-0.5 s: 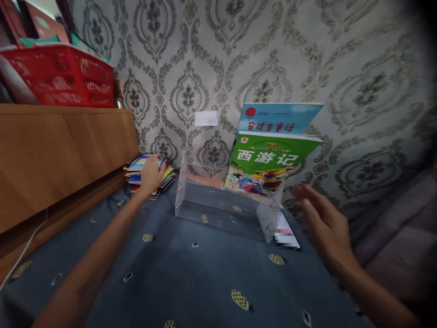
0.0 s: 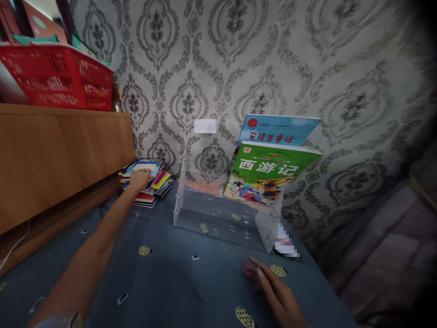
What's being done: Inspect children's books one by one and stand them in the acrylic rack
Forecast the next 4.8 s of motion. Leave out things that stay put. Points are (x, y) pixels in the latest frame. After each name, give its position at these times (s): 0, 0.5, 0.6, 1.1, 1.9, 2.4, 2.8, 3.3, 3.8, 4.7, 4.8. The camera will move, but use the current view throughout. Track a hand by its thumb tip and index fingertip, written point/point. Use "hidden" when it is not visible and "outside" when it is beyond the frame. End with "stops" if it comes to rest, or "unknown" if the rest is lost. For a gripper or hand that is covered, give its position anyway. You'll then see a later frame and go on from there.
blue little carp storybook: (142, 169) (138, 176) (137, 179) (127, 249) (203, 260) (210, 264) (216, 266) (218, 267) stops
left hand: (153, 178)/(151, 174) (145, 182)/(146, 181) (143, 189)/(145, 188) (113, 288)/(126, 278) (161, 266)/(182, 266) (239, 314)/(241, 282) (239, 303)/(242, 282) (239, 298)/(244, 286) (239, 295)/(243, 283) (239, 302)/(248, 295) (239, 302)/(248, 295)
right hand: (257, 272)/(246, 260) (258, 272)/(245, 266) (259, 272)/(245, 266) (259, 276)/(243, 269) (259, 274)/(244, 270) (257, 276)/(244, 268) (261, 281)/(248, 275) (266, 300)/(252, 296) (268, 306)/(251, 301) stops

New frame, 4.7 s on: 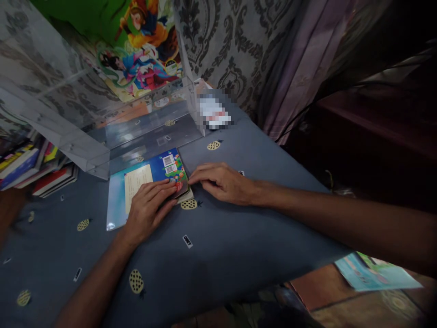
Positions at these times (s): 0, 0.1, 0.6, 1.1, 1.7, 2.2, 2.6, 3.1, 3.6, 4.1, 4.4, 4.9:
left hand: (176, 200)/(181, 188) (175, 200)/(181, 189) (174, 198)/(181, 189) (175, 202)/(183, 195) (178, 202)/(181, 197) (173, 198)/(177, 197) (173, 199)/(179, 197) (171, 199)/(180, 190) (167, 192)/(172, 189) (166, 193)/(172, 190) (172, 198)/(179, 192) (175, 203)/(182, 197)
right hand: (201, 182)/(186, 188) (201, 182)/(186, 188) (201, 182)/(188, 190) (201, 183)/(189, 190) (202, 183)/(189, 192) (202, 183)/(188, 191) (202, 184)/(191, 196) (203, 183)/(192, 198) (204, 184)/(193, 200) (203, 181)/(188, 192) (201, 186)/(192, 201) (197, 198)/(184, 203)

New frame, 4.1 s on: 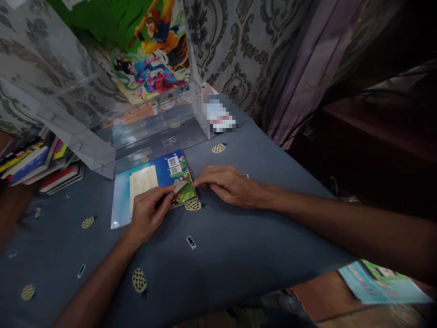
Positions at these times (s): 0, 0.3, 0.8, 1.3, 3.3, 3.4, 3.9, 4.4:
blue little carp storybook: (152, 189) (153, 189) (149, 189) (151, 190) (148, 232) (157, 221) (151, 218) (144, 219)
left hand: (172, 194)/(177, 191) (177, 198)/(184, 193) (180, 204)/(187, 198) (137, 182)/(140, 173) unknown
right hand: (208, 183)/(193, 193) (206, 188)/(196, 202) (202, 200)/(189, 204) (197, 217)/(188, 205) (175, 249)/(194, 240) (176, 255)/(191, 249) (162, 264)/(164, 255) (147, 272)/(154, 263)

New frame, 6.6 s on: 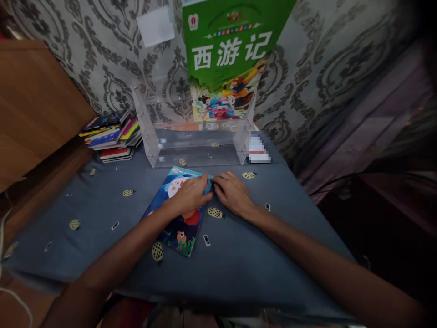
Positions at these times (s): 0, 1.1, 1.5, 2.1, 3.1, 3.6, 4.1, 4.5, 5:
blue little carp storybook: (178, 209) (182, 195) (187, 197) (190, 196) (186, 197) (183, 199) (177, 214) (175, 238) (177, 239)
left hand: (211, 195)/(209, 188) (189, 233)/(195, 221) (192, 233)/(197, 223) (189, 230)/(200, 224) (201, 196)/(206, 186) (203, 178)/(207, 169) (192, 184)/(192, 172) (166, 203)/(162, 195) (166, 206)/(161, 194)
right hand: (215, 184)/(208, 184) (202, 185)/(198, 183) (214, 229)/(198, 222) (217, 228)/(201, 220) (216, 241)/(204, 239) (219, 242)/(204, 239) (210, 245)/(207, 237) (226, 225)/(218, 224) (195, 261)/(196, 221)

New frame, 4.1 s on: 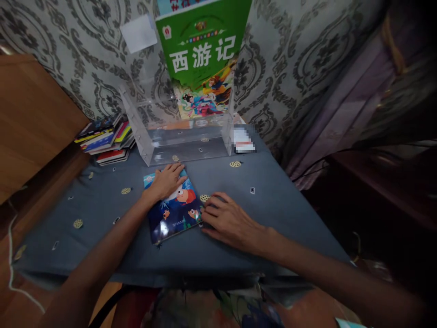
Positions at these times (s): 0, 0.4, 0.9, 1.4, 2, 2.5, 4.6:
blue little carp storybook: (173, 204) (173, 225) (175, 226) (172, 226) (171, 235) (163, 239) (165, 194)
left hand: (185, 177)/(185, 167) (163, 196)/(159, 190) (162, 198)/(157, 188) (166, 207)/(171, 196) (155, 200)/(164, 191) (137, 197)/(146, 188) (137, 183)/(138, 177)
right hand: (202, 227)/(200, 221) (216, 208)/(209, 209) (191, 242)/(190, 208) (199, 238)/(196, 207) (193, 274)/(191, 228) (193, 265)/(183, 240) (188, 187)/(180, 186)

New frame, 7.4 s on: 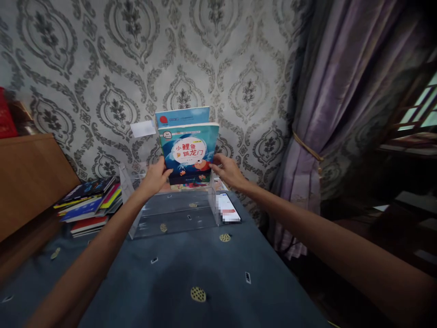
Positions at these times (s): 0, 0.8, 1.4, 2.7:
left hand: (171, 169)/(170, 163) (168, 170)/(164, 168) (164, 171)/(165, 169) (171, 156)/(168, 149)
right hand: (210, 165)/(209, 163) (208, 164)/(204, 161) (207, 168)/(206, 157) (202, 136)/(200, 130)

